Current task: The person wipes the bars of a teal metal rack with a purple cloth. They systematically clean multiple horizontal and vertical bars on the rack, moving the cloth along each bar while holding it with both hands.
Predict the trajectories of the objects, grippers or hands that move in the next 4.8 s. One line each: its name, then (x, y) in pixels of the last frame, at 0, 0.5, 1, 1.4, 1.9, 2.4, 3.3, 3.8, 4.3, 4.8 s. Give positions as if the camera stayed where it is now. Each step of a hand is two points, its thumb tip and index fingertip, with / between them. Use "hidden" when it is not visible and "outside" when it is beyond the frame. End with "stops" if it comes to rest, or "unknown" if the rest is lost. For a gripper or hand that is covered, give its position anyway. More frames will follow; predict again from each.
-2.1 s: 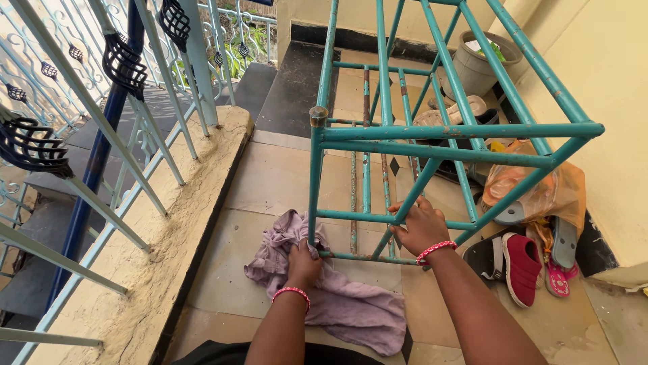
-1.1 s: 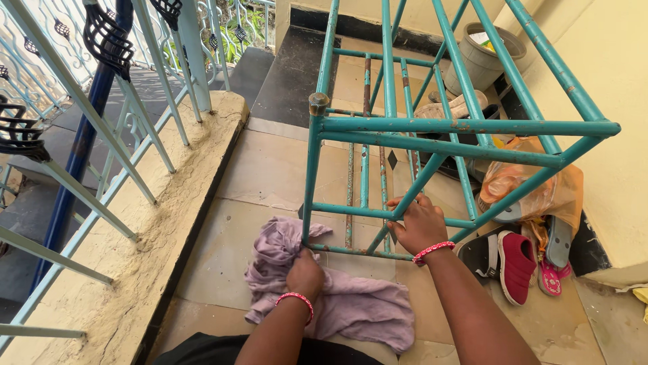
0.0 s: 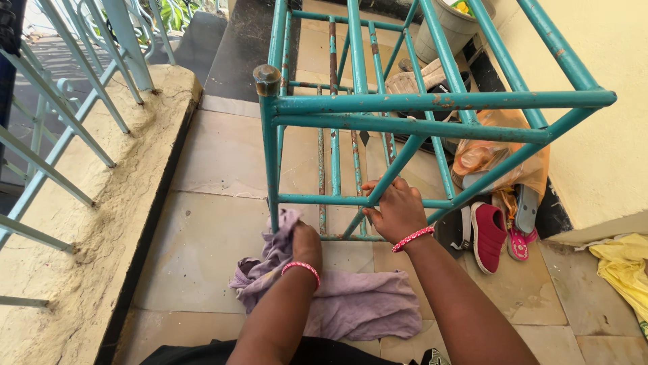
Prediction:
teal metal rack: (390, 112) (393, 108) (395, 110) (376, 111) (402, 100) (380, 98) stops
purple cloth: (324, 289) (318, 291) (339, 300) (404, 327) (523, 354) (487, 285) (430, 272) (424, 268) (426, 274) (487, 288)
left hand: (311, 239)/(305, 235) (300, 232)/(293, 224) (315, 239)/(316, 234) (359, 244)/(345, 234) (419, 256)/(430, 231) (389, 186)/(368, 192) stops
right hand: (364, 211)/(366, 190) (364, 211)/(366, 190) (368, 213)/(371, 190) (357, 225)/(370, 185) (463, 265)/(463, 254) (421, 237)/(430, 239) (357, 248)/(349, 228) (355, 245)/(349, 229) (355, 250)/(354, 229) (447, 241)/(444, 232)

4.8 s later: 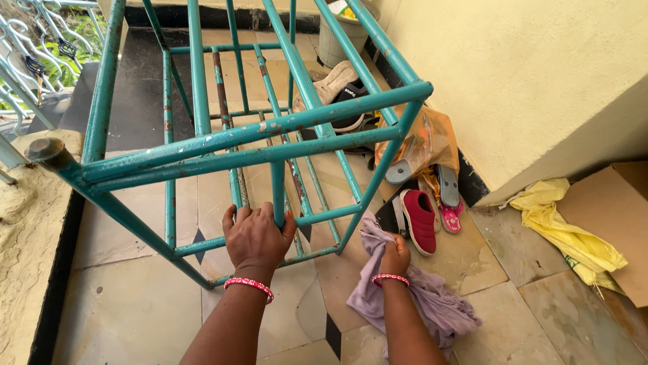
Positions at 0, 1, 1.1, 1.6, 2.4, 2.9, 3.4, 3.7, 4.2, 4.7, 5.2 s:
teal metal rack: (253, 127) (258, 126) (258, 127) (254, 131) (239, 146) (126, 151) (39, 164) (8, 180) (104, 187) (231, 178) (231, 173)
purple cloth: (410, 294) (371, 279) (374, 280) (372, 279) hidden hidden hidden hidden hidden hidden hidden
left hand: (287, 211)/(272, 225) (286, 213)/(270, 226) (286, 214)/(270, 227) (288, 213)/(273, 227) (209, 225)/(97, 225) (41, 178)/outside (111, 194)/outside (79, 234)/outside outside (10, 172)/outside outside
right hand: (389, 241)/(385, 233) (340, 254)/(345, 232) (341, 254)/(343, 233) (380, 245)/(376, 232) (384, 150)/(368, 158) (226, 222)/(233, 177) (147, 263)/(119, 206) (223, 109)/(210, 35) (248, 59)/(229, 40) (277, 96)/(265, 71) (319, 201)/(306, 195)

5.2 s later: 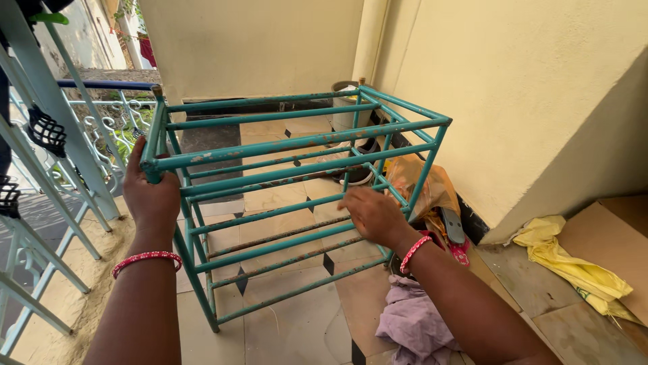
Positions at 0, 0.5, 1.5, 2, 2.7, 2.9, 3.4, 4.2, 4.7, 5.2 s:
teal metal rack: (294, 198) (299, 197) (294, 198) (312, 181) (302, 192) (303, 190) (302, 189) (299, 190) stops
purple cloth: (415, 322) (437, 295) (69, 216) (32, 281) (100, 262) (94, 261) (73, 279) outside (95, 254) (112, 258)
left hand: (169, 175)/(144, 137) (166, 168)/(143, 141) (159, 173)/(131, 138) (165, 171)/(148, 151) (169, 168)/(137, 138) (163, 175)/(137, 138) (158, 171)/(135, 137) (150, 170)/(123, 144) (155, 174)/(131, 146) (155, 175)/(132, 145)
right hand: (352, 213)/(343, 210) (371, 299)/(378, 290) (323, 72)/(341, 77) (110, 196)/(86, 152) (158, 178)/(145, 148) (170, 172)/(178, 148) (148, 179)/(133, 144) (133, 187)/(113, 152) (193, 172)/(180, 143) (199, 168)/(202, 150)

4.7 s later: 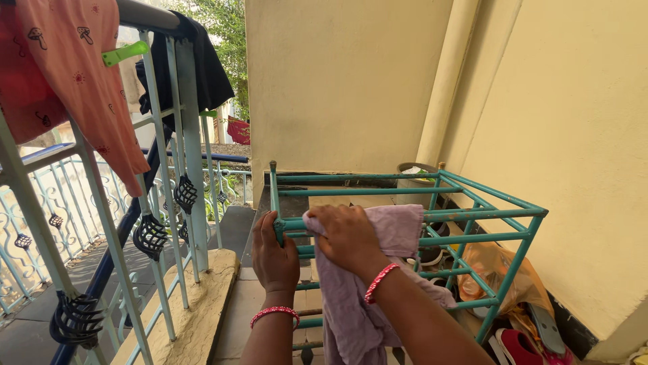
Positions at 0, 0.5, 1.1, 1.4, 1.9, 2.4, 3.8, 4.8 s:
purple cloth: (359, 284) (351, 294) (346, 290) (400, 288) (363, 299) (471, 298) (509, 298) (492, 317)
left hand: (283, 236)/(273, 213) (283, 237)/(275, 212) (280, 238)/(274, 211) (280, 236)/(272, 209) (278, 232)/(268, 210) (421, 232)/(429, 209) (416, 221)/(424, 210) (415, 225)/(423, 212)
right hand: (317, 237)/(312, 213) (321, 235)/(322, 220) (340, 236)/(333, 222) (377, 229)/(374, 215) (376, 236)/(369, 216) (450, 230)/(443, 210) (541, 210)/(547, 197) (527, 247)/(542, 229)

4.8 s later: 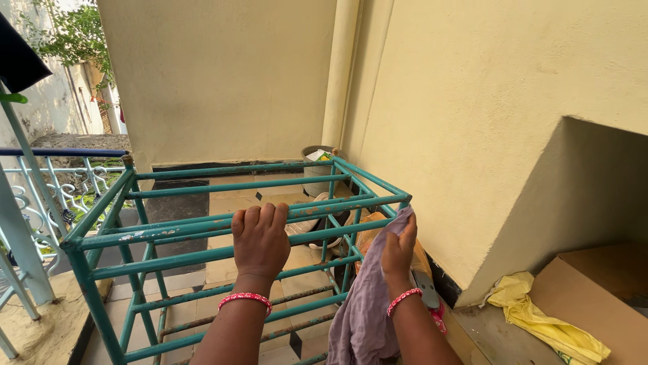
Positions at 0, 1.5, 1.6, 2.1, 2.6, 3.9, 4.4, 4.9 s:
teal metal rack: (248, 262) (248, 258) (246, 260) (240, 260) (241, 258) (259, 271) stops
purple cloth: (367, 299) (377, 290) (375, 294) (375, 304) (389, 290) (298, 304) (142, 322) (192, 320)
left hand: (276, 223)/(283, 207) (278, 221)/(283, 209) (278, 221)/(282, 210) (278, 222)/(282, 211) (278, 221)/(283, 211) (192, 238)/(192, 195) (94, 253)/(86, 241) (101, 256)/(98, 255)
right hand: (396, 227)/(409, 208) (400, 215)/(408, 197) (401, 209)/(400, 204) (407, 248)/(418, 228) (387, 198)/(389, 203) (293, 232)/(278, 207) (114, 275)/(72, 240) (216, 248)/(195, 221)

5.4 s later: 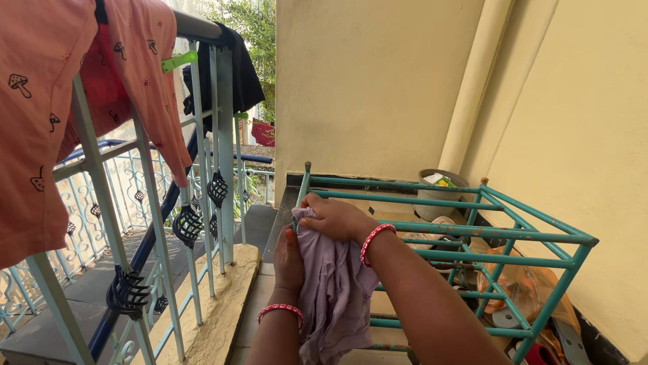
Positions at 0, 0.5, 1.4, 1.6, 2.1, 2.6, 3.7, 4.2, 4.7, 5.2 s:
teal metal rack: (425, 274) (421, 275) (419, 270) (419, 274) (414, 265) (418, 266) (411, 264) (415, 273) (425, 273) (415, 262)
purple cloth: (332, 286) (338, 312) (345, 307) (333, 311) (351, 306) (346, 302) (335, 299) (449, 325) (496, 327) (535, 340)
left hand: (288, 230)/(300, 223) (283, 231)/(302, 224) (302, 229)/(302, 225) (303, 233)/(284, 214) (283, 229)/(286, 223) (286, 226)/(287, 221) (290, 232)/(303, 230) (303, 245)/(292, 229) (440, 263)/(453, 237) (437, 260)/(443, 242)
right hand: (302, 223)/(303, 205) (330, 275)/(314, 254) (319, 259)/(313, 236) (303, 244)/(301, 231) (346, 252)/(339, 235) (346, 252)/(341, 235) (310, 252)/(307, 229) (482, 267)/(473, 243) (485, 266)/(475, 246) (580, 285)/(603, 260)

